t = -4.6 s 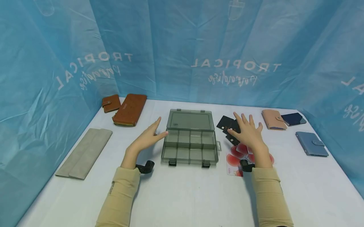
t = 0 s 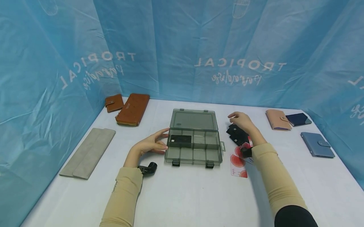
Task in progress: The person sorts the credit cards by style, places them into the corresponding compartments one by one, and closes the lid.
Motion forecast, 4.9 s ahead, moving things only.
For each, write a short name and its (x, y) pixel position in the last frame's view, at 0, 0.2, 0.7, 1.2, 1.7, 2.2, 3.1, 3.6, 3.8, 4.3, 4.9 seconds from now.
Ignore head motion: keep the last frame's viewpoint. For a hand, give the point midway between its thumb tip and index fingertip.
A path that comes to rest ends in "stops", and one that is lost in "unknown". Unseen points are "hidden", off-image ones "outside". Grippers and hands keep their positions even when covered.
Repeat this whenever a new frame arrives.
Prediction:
black credit card: (237, 127) (237, 127) (237, 126) (236, 125) (227, 123) (207, 136) (205, 143) stops
black credit card: (239, 134) (239, 134) (239, 134) (239, 134) (239, 134) (239, 134) (239, 134) (239, 133) (239, 132) (239, 131) (221, 126)
right hand: (225, 118) (229, 120) (233, 123) (237, 117) (230, 118) (207, 132) (213, 131) (235, 134) (236, 134) (240, 125) (223, 119)

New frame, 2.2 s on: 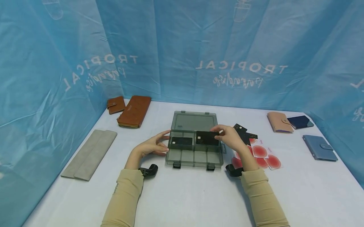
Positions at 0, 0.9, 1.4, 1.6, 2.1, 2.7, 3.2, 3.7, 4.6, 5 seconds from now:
black credit card: (242, 135) (241, 135) (240, 135) (240, 135) (240, 133) (222, 128) (190, 134) (181, 141) stops
right hand: (208, 134) (214, 133) (236, 137) (237, 136) (241, 127) (224, 121) (192, 129) (186, 135) (219, 126) (235, 133)

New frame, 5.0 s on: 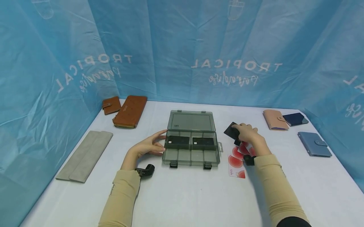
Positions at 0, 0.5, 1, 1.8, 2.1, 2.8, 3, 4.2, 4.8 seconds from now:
black credit card: hidden (238, 131) (238, 126) (214, 124) (204, 138) (204, 141) stops
right hand: (231, 131) (231, 131) (232, 117) (217, 121) (206, 132) (204, 138) (205, 139) (231, 132) (228, 126)

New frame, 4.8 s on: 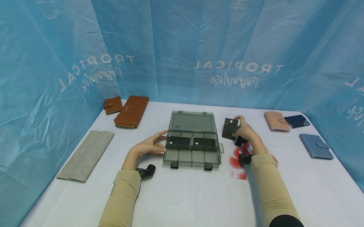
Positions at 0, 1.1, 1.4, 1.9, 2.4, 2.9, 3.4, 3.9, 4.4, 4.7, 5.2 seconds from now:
black credit card: (230, 129) (185, 133) (181, 140) (179, 142) stops
black credit card: (241, 141) (241, 141) (241, 141) (241, 141) (241, 141) (239, 142) (228, 130) (229, 130) (230, 130) (230, 128) (210, 129)
right hand: (229, 127) (185, 127) (181, 133) (182, 135) (192, 131) (230, 139) (222, 137) (230, 135) (230, 134) (230, 127) (213, 126)

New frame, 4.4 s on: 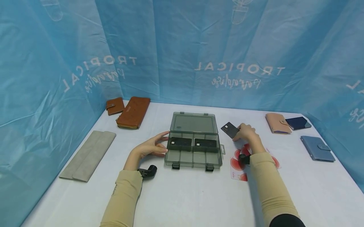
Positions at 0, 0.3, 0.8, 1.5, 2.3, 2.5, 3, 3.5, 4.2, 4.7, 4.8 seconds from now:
black credit card: (231, 131) (231, 129) (211, 130) (206, 143) stops
red and white card: (258, 154) (258, 154) (258, 154) (258, 154) (258, 154) (257, 154) (257, 153) (243, 145) (233, 131) (194, 143) (189, 148)
red and white card: (259, 164) (259, 164) (259, 164) (259, 164) (259, 164) (259, 164) (259, 164) (251, 157) (248, 154) stops
red and white card: (247, 151) (247, 151) (247, 151) (247, 151) (247, 151) (247, 151) (247, 151) (238, 148) (242, 145) stops
red and white card: hidden hidden hidden hidden (242, 156) (242, 156) (242, 156) (235, 151) stops
right hand: (231, 135) (232, 128) (214, 127) (207, 139) (241, 144) (247, 150) (250, 151) (239, 144) (231, 131) (195, 141) (190, 144)

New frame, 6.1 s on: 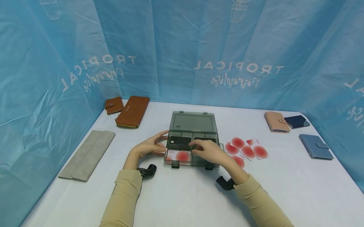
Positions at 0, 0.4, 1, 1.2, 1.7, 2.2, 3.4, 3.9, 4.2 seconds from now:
red and white card: (258, 151) (258, 151) (258, 150) (257, 150) (248, 143) (220, 141) (204, 158) stops
right hand: (187, 148) (219, 140) (253, 152) (255, 151) (247, 141) (221, 137) (206, 153) (231, 143) (246, 149)

